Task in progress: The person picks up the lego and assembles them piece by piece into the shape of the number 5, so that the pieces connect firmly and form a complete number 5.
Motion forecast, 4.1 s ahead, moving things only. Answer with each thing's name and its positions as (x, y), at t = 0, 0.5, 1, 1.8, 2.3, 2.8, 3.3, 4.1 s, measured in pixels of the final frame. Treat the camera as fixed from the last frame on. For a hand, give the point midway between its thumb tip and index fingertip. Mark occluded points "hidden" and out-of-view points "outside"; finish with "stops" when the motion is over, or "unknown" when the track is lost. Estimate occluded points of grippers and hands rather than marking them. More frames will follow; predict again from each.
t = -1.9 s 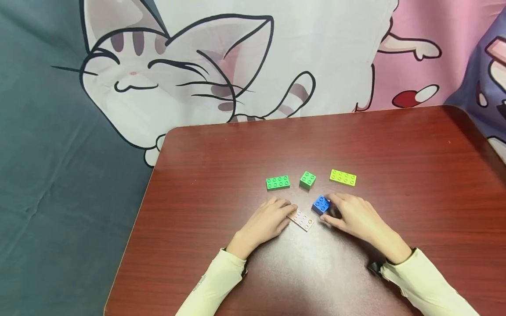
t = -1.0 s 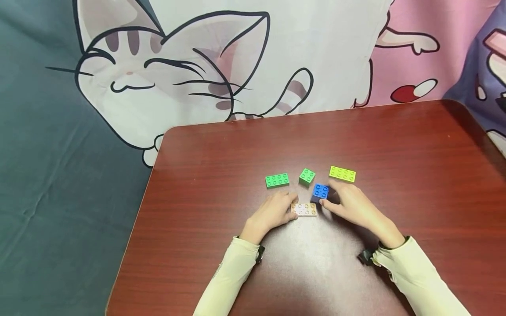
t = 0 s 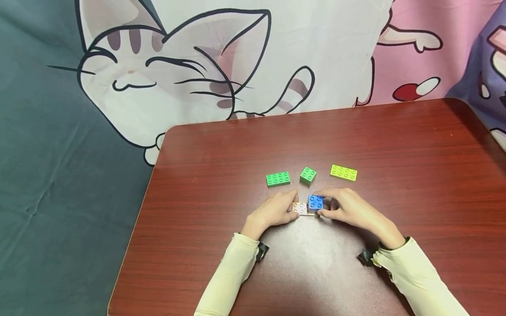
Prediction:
left hand: (297, 211) (296, 211) (297, 211) (309, 209) stops

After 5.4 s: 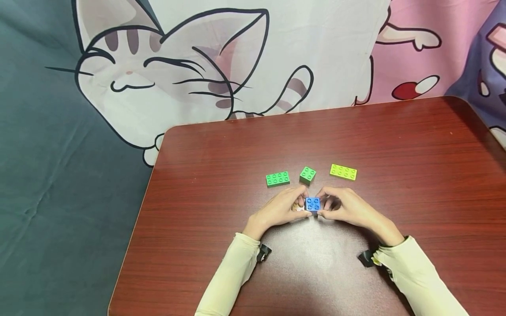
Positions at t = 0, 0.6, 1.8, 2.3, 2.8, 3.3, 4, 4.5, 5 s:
long green lego brick: (277, 179) (277, 179) (277, 179) (277, 179) (277, 179) (277, 179) (277, 179) (279, 177) (294, 185)
left hand: (309, 209) (310, 209) (310, 209) (309, 209) (306, 203) (277, 180) (271, 181) (273, 180) (287, 189)
right hand: (319, 209) (319, 210) (328, 194) (337, 182) (336, 183) (323, 192) (316, 206) (317, 206) (317, 195)

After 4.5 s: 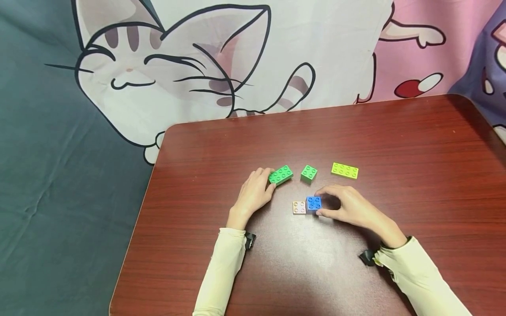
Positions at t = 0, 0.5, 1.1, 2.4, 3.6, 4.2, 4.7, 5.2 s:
long green lego brick: (281, 176) (296, 184) (305, 195) (306, 201) stops
left hand: (274, 178) (288, 187) (298, 198) (300, 205) stops
right hand: (318, 205) (318, 194) (316, 196) (319, 202) stops

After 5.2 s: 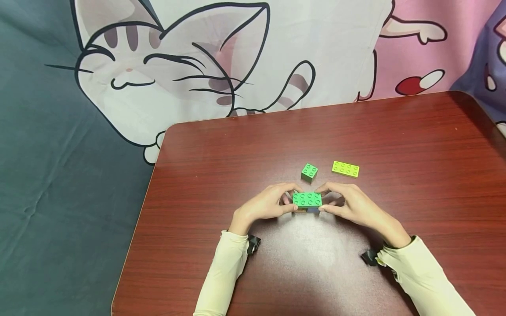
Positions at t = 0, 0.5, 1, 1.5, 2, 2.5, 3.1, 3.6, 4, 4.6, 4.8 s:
green square lego brick: (309, 172) (309, 172) (309, 172) (309, 172) (309, 172) (309, 172) (309, 172) (309, 172) (309, 172) (301, 170) (297, 169)
left hand: (300, 204) (301, 203) (301, 204) (301, 203) (301, 203) (303, 204) (297, 180) (305, 171) (309, 169) (298, 170) (294, 170)

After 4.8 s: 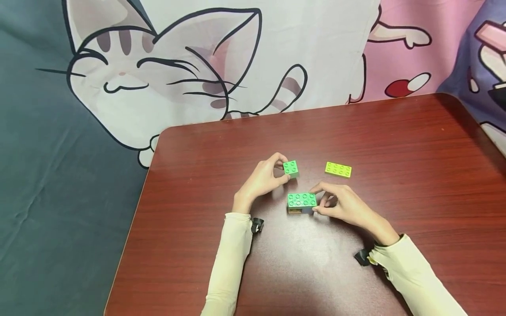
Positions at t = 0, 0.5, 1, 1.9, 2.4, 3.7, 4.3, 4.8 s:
green square lego brick: (291, 169) (292, 174) (295, 189) (297, 196) stops
left hand: (288, 171) (287, 176) (291, 191) (294, 198) (296, 200) (297, 200) (300, 201) (293, 181)

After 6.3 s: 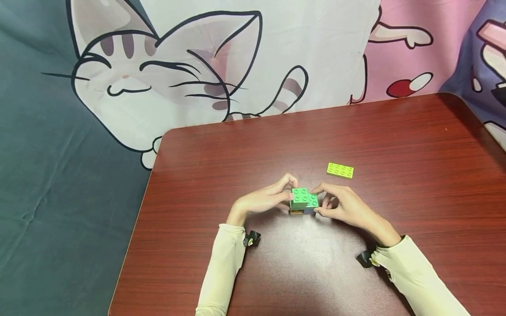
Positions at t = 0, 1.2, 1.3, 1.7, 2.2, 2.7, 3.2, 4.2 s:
right hand: (315, 204) (314, 204) (315, 204) (301, 201) (306, 199) (306, 198) (304, 195) (303, 195)

